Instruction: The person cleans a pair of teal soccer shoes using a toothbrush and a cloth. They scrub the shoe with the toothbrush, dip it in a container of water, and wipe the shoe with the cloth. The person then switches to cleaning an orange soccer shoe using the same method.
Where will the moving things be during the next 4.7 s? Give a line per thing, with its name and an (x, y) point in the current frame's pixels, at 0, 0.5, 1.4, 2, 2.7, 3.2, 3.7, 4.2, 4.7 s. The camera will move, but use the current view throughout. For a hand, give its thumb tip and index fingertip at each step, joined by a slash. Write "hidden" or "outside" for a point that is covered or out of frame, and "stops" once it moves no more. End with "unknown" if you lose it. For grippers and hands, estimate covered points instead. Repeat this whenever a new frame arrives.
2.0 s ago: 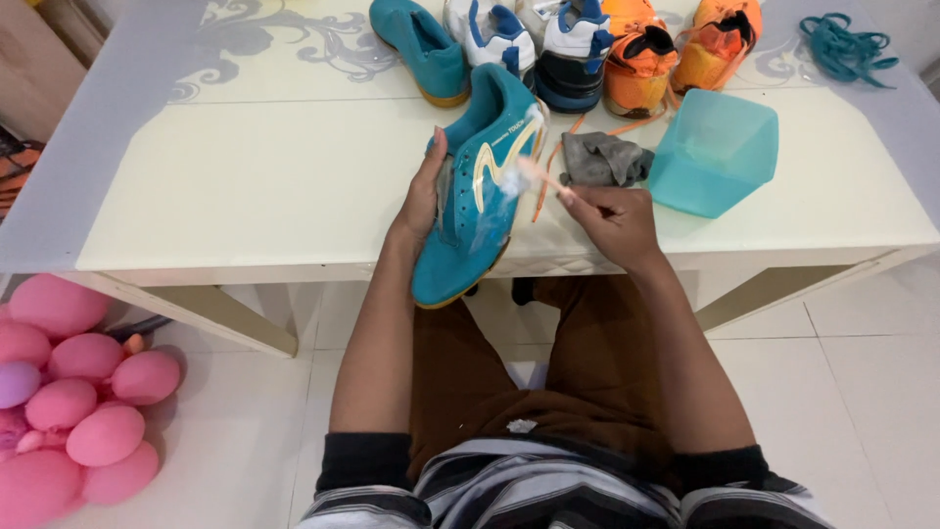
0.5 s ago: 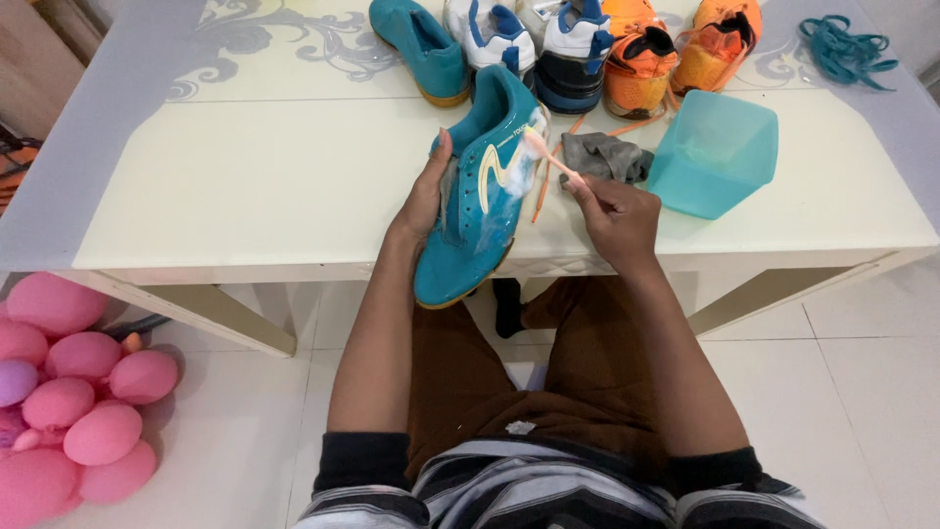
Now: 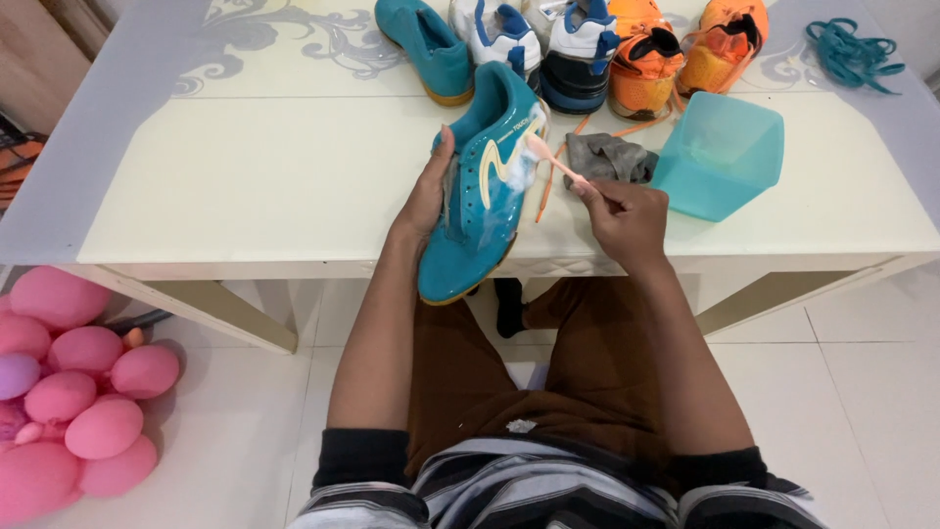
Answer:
pink toothbrush: (567, 172) (652, 152) (755, 155) (821, 122) (556, 166) (562, 165) (566, 160) (561, 173) (569, 165)
left hand: (455, 125)/(496, 117) (448, 128)/(493, 119) (443, 124)/(488, 123) (445, 124)/(490, 122) (439, 119)/(492, 109) (454, 128)/(487, 116) (450, 135)/(477, 120) (444, 132)/(482, 118) (452, 131)/(493, 118)
right hand: (575, 183)/(583, 193) (669, 197)/(686, 163) (812, 131)/(791, 154) (861, 158)/(843, 130) (565, 184)/(563, 168) (567, 183)/(566, 168) (571, 178)/(571, 165) (564, 191)/(569, 175) (571, 180)/(573, 173)

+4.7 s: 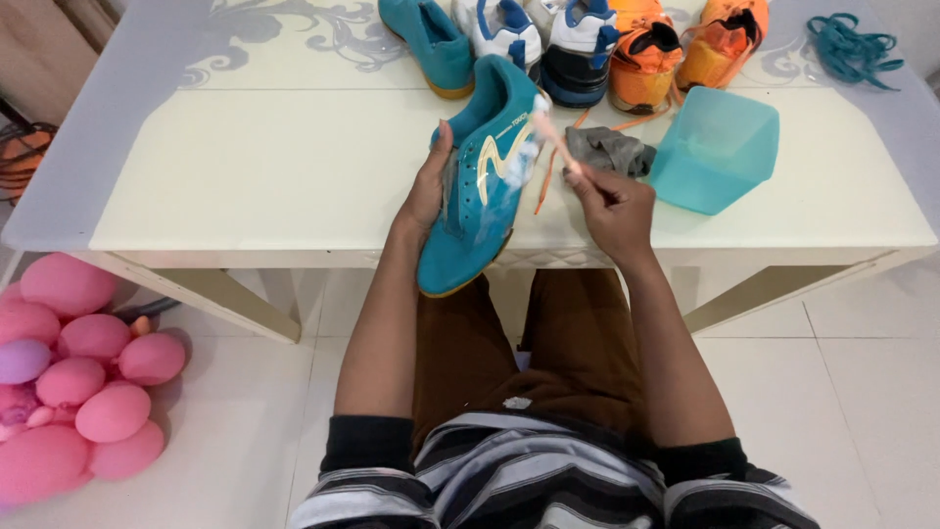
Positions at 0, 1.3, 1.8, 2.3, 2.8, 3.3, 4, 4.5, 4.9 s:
pink toothbrush: (568, 159) (557, 172) (567, 168) (559, 171) (557, 178) (566, 160) (567, 165) stops
right hand: (570, 174)/(572, 167) (562, 182)/(559, 178) (574, 173)/(572, 180) (568, 174)/(562, 200) (560, 185)/(561, 193) (576, 172)/(567, 191) (572, 175)/(574, 167) (567, 180)/(567, 179) (566, 180)/(571, 183)

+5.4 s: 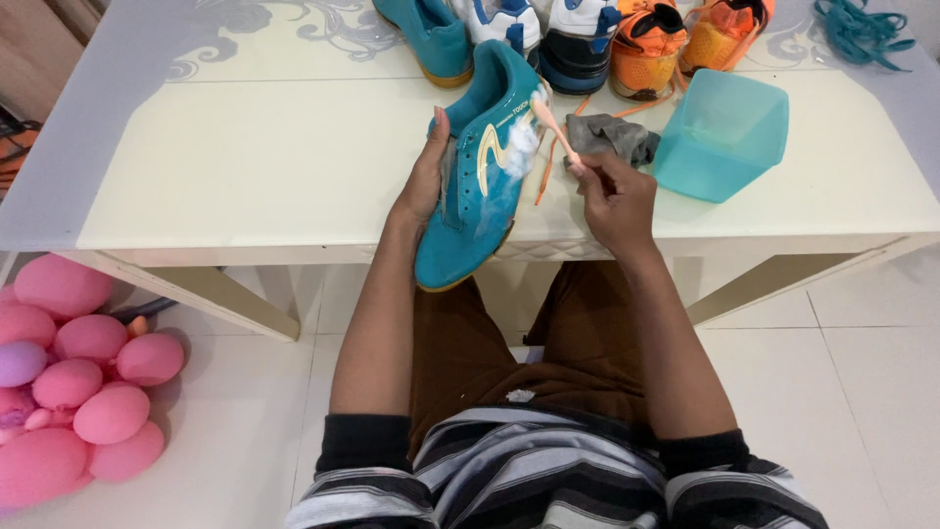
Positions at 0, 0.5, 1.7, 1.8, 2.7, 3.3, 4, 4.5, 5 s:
pink toothbrush: (568, 150) (566, 156) (753, 150) (755, 149) (777, 135) stops
gray cloth: (611, 138) (611, 138) (611, 138) (611, 138) (582, 136) (532, 125) (550, 116) (524, 228) (524, 160)
left hand: (444, 111)/(482, 98) (448, 111)/(488, 97) (443, 107)/(486, 100) (442, 105)/(480, 97) (434, 104)/(495, 104) (465, 110)/(485, 122) (475, 100)/(493, 138) (480, 102)/(500, 127) (464, 114)/(479, 102)
right hand: (574, 162)/(576, 164) (570, 165)/(577, 173) (760, 147)/(751, 150) (729, 129)/(733, 98) (607, 131)/(578, 125) (554, 139)/(520, 116) (549, 103)/(544, 90) (536, 216)/(506, 220) (544, 143)/(509, 146)

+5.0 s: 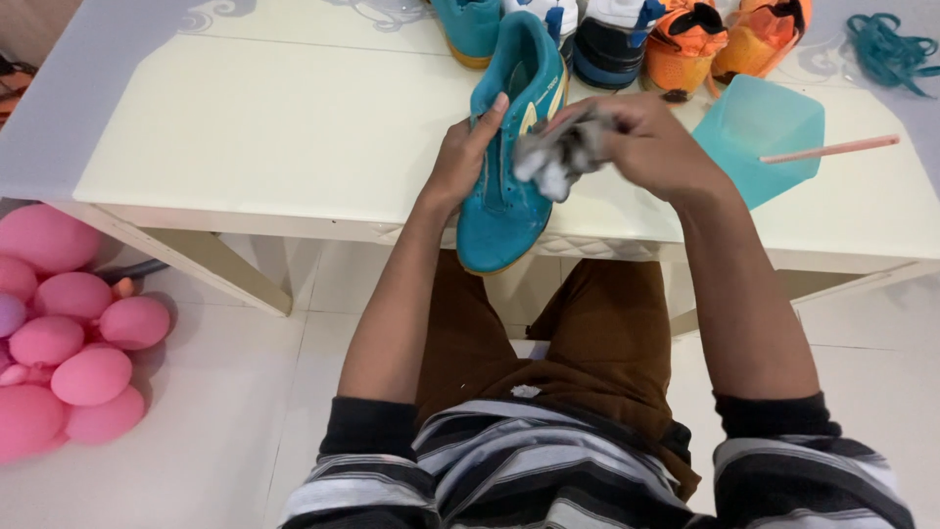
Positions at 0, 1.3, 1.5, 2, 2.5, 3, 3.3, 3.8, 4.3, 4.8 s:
teal soccer shoe: (511, 144) (510, 135) (514, 137) (508, 134) (510, 135) (508, 136) (506, 138) (506, 139) (501, 136) (494, 124)
pink toothbrush: (828, 150) (828, 150) (828, 150) (828, 150) (828, 150) (828, 150) (828, 150) (792, 153) (849, 100) (670, 126)
gray cloth: (561, 151) (568, 194) (546, 217) (638, 117) (601, 137) (612, 131) stops
left hand: (503, 98)/(515, 87) (495, 92)/(509, 90) (505, 94)/(516, 97) (487, 87)/(505, 88) (488, 86)/(506, 88) (486, 86)/(507, 89) (482, 88)/(503, 85) (485, 84)/(511, 82) (480, 103)/(497, 87) (452, 115)/(466, 142)
right hand: (585, 136)/(548, 135) (577, 164)/(559, 177) (572, 202)/(541, 217) (658, 97)/(642, 98) (637, 170)/(615, 113) (875, 148)/(864, 93) (783, 154)/(786, 124) (782, 143)/(791, 152) (845, 124)/(847, 123) (667, 151)/(671, 151)

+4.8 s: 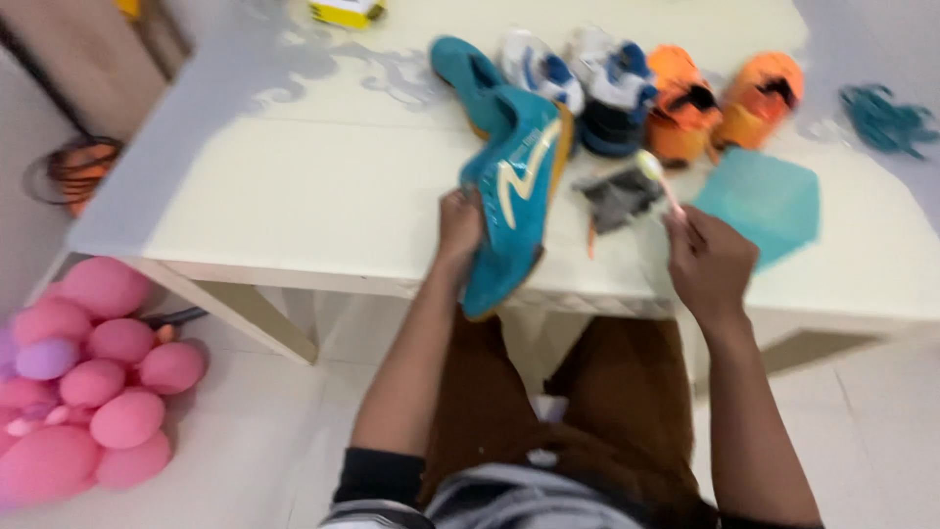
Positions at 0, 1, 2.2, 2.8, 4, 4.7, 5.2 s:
teal soccer shoe: (513, 191) (413, 155) (477, 194) (495, 186) (505, 184) (350, 177) (407, 124)
pink toothbrush: (670, 195) (711, 198) (800, 209) stops
gray cloth: (620, 198) (620, 198) (603, 179) (597, 175) (566, 230) (499, 157) (503, 192)
left hand: (474, 183)/(487, 206) (401, 156)/(419, 155) (470, 182)/(495, 178) (465, 139)/(508, 166) (517, 151)/(505, 173) (341, 158)/(346, 148) (412, 101)/(398, 106)
right hand: (673, 215)/(677, 215) (710, 226)/(708, 216) (581, 217)/(604, 149) (612, 196)/(605, 171) (552, 233)/(546, 194) (507, 127)/(501, 120) (522, 179)/(532, 129)

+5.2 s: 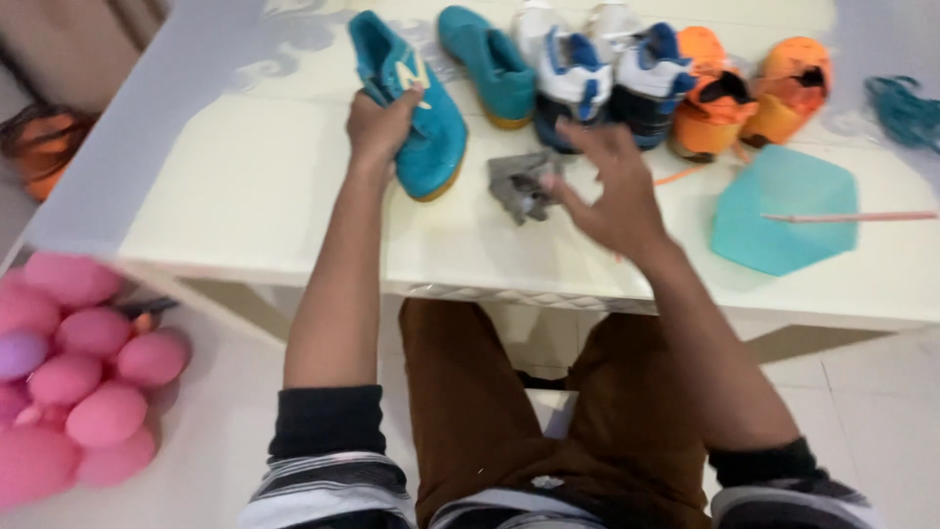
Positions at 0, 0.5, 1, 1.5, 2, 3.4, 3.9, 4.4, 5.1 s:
teal soccer shoe: (413, 110) (428, 80) stops
pink toothbrush: (852, 217) (852, 217) (852, 217) (852, 217) (852, 217) (852, 217) (852, 217) (852, 217) (787, 219)
orange soccer shoe: (786, 91) (786, 91) (786, 91) (786, 91) (817, 93) (604, 291) (609, 211) (629, 241) (584, 196)
left hand: (420, 86)/(402, 89) (364, 31)/(369, 59) (441, 184)/(463, 170) unknown
right hand: (547, 180)/(560, 125) (724, 328)/(724, 302) outside/(932, 255) (843, 94)/(867, 98) (837, 124)/(823, 127) (648, 375)/(666, 299) (588, 370)/(622, 260) (594, 340)/(655, 256) (816, 223)/(810, 217)

